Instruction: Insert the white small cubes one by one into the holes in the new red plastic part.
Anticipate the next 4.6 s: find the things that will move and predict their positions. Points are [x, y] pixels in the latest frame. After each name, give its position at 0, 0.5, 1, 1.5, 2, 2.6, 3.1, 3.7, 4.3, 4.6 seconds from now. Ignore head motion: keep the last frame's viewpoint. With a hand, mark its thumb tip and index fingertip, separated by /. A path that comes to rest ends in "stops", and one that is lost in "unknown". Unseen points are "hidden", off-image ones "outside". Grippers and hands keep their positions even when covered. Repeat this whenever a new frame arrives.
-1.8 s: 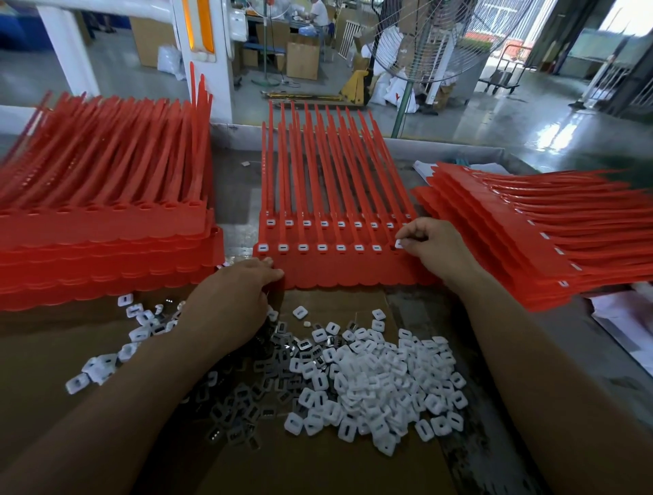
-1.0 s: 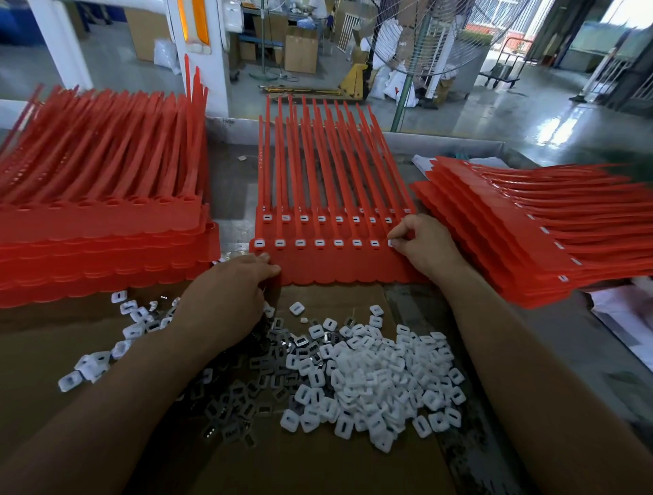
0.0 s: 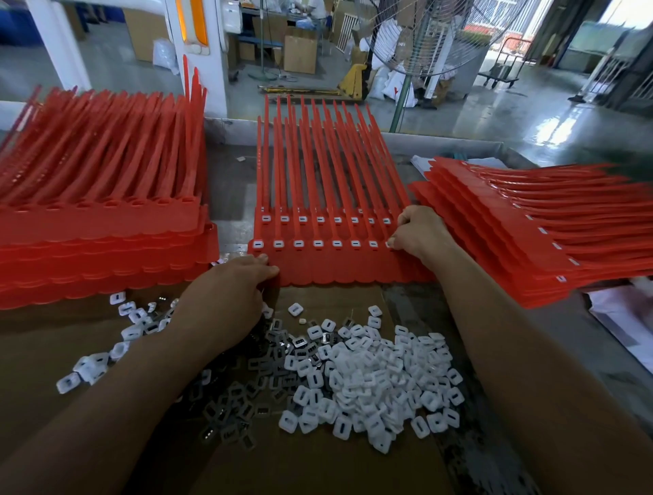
small white cube insert: hidden hidden [399, 331] [401, 316] [413, 258] [404, 244] stops
left hand: [253, 276]/[283, 248] [254, 276]/[282, 248] [253, 278]/[281, 251] [253, 278]/[281, 252] [249, 276]/[272, 254] stops
right hand: [385, 242]/[392, 232] [396, 254]/[392, 247] [392, 337]/[391, 326] [393, 324]/[397, 316] [410, 257]/[407, 254] [402, 239]/[397, 237] [397, 243]/[397, 231] [396, 245]/[400, 233] [396, 245]/[405, 234] [402, 241]/[407, 239]

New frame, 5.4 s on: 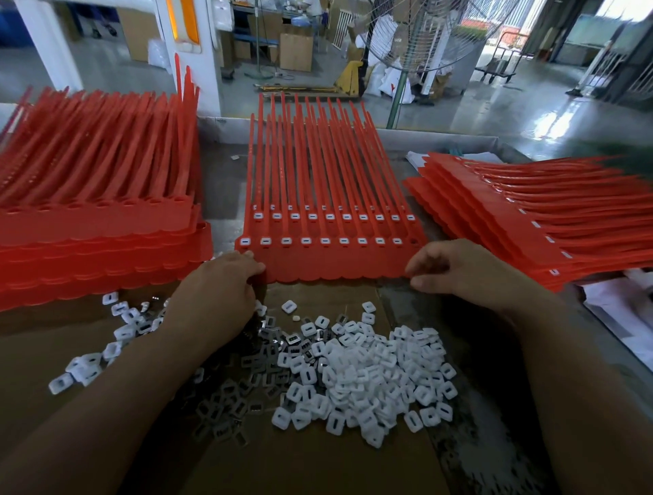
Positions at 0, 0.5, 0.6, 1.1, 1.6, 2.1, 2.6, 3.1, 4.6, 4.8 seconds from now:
small white cube insert: hidden [399, 332] [400, 332] [400, 290] [422, 253] [424, 237] [415, 239] stops
right hand: [405, 285]/[402, 276] [395, 341]/[388, 327] [395, 339]/[391, 326] [393, 291]/[389, 291] [419, 249]/[418, 247] [425, 232]/[419, 229] [416, 233]/[410, 232] [414, 233]/[409, 231] [422, 231]/[408, 227] [415, 235]/[410, 227]

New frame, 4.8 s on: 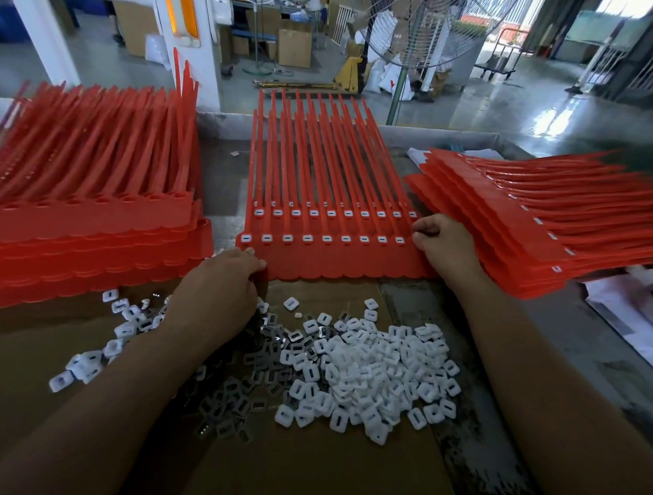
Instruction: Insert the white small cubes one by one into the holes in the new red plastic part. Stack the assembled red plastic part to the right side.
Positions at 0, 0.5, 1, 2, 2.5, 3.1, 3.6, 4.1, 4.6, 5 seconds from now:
red plastic seal strip: [323, 231] [323, 231] [323, 231] [333, 227] [337, 208] [327, 211] [326, 204] [326, 201] [330, 197] [330, 197]
red plastic seal strip: [90, 192] [90, 192] [90, 192] [90, 192] [90, 192] [90, 192] [90, 192] [90, 192] [90, 192] [74, 187]
left hand: [244, 271]/[267, 246] [244, 273]/[267, 248] [246, 268]/[267, 243] [244, 258]/[240, 201] [240, 249]/[248, 215] [259, 265]/[269, 263] [269, 262]/[267, 238] [255, 249]/[257, 234] [198, 225]/[204, 213] [164, 215]/[174, 213]
right hand: [415, 232]/[410, 223] [420, 233]/[413, 226] [414, 234]/[420, 229] [420, 249]/[423, 236] [421, 244]/[424, 231] [409, 244]/[430, 236] [360, 259]/[370, 236] [346, 257]/[354, 226] [354, 243]/[357, 232] [357, 243]/[359, 232]

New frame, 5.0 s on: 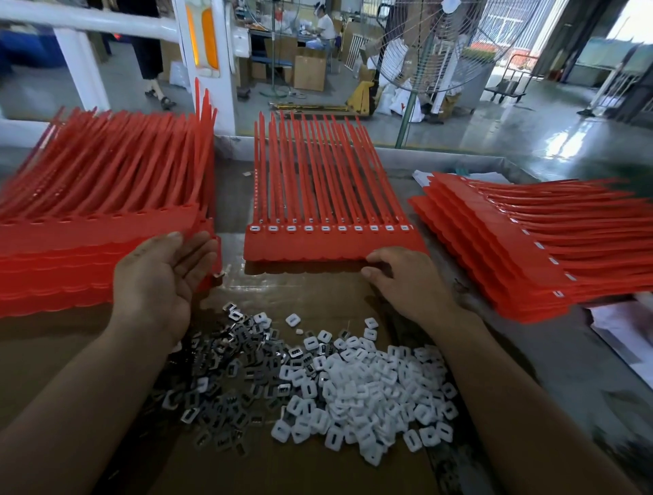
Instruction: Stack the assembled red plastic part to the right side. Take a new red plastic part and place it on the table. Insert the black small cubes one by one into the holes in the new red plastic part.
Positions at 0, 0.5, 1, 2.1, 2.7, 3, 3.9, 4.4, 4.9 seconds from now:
red plastic seal strip: [100, 208] [120, 199] [202, 206] [332, 250] [335, 251] [336, 253] [330, 259] stops
small dark metal insert: hidden hidden hidden hidden hidden hidden hidden [277, 348] [285, 330]
left hand: [179, 233]/[187, 232] [193, 234]/[185, 240] [290, 273]/[283, 260] [256, 280]/[246, 228] [254, 275]/[258, 263] [252, 286]/[258, 261] [259, 294]/[291, 277] [260, 297]/[292, 277] [259, 301]/[293, 280]
right hand: [359, 263]/[362, 252] [361, 259]/[361, 252] [303, 262]/[301, 249] [417, 283]/[425, 280] [423, 271]/[432, 255] [356, 277]/[350, 243] [308, 310]/[305, 308] [269, 351]/[262, 336] [281, 328]/[281, 330]

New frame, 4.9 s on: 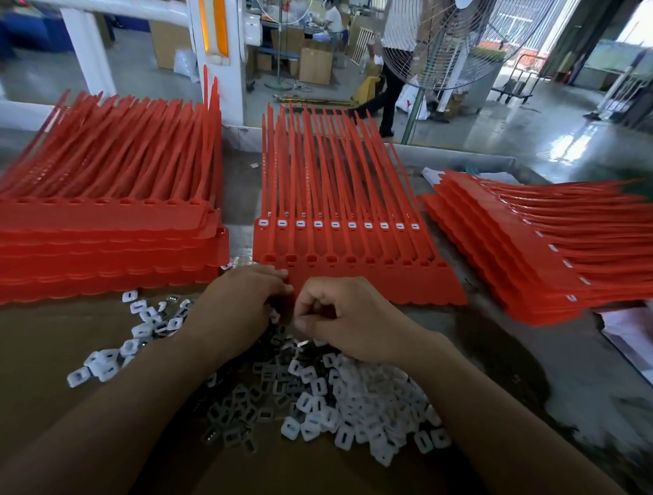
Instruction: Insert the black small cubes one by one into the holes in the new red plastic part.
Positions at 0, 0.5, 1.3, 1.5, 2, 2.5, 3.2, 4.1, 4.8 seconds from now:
small dark metal insert: [296, 322] [300, 316] [272, 252] [270, 258] stops
small dark metal insert: hidden hidden hidden hidden hidden hidden [299, 344] [308, 305] [291, 258]
left hand: [267, 293]/[302, 273] [271, 293]/[304, 272] [278, 297]/[302, 280] [276, 295]/[298, 284] [276, 297]/[298, 287] [279, 292]/[305, 278] [284, 291]/[309, 266] [280, 287]/[309, 264] [277, 292]/[303, 279]
right hand: [292, 320]/[292, 322] [303, 316]/[295, 313] [275, 248]/[265, 253] [275, 254]/[264, 261] [276, 252]/[270, 249] [274, 261]/[270, 258] [296, 349]/[288, 339] [307, 304]/[302, 304] [295, 251]/[284, 251]

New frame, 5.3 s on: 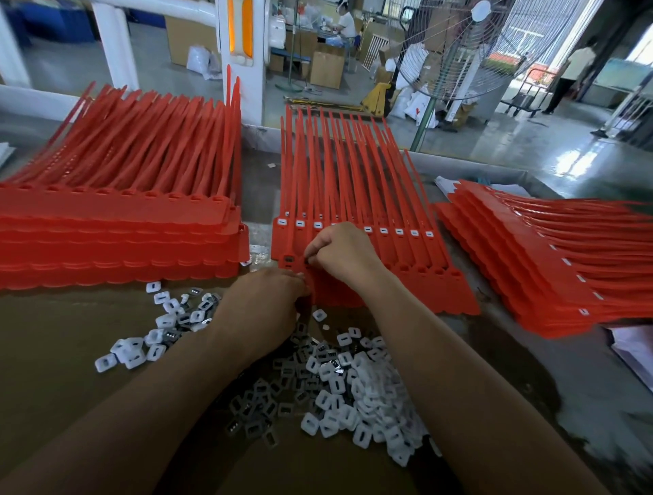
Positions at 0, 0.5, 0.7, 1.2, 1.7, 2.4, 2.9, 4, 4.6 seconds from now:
small dark metal insert: hidden hidden hidden hidden [311, 336] [302, 319] [312, 313] [331, 259] [329, 261]
right hand: [310, 254]/[298, 253] [312, 254]/[301, 257] [321, 259]/[300, 254] [323, 265]/[306, 253] [309, 339]/[299, 330] [297, 318]/[304, 322] [316, 316]/[305, 308] [334, 250]/[323, 255] [329, 258]/[320, 257]

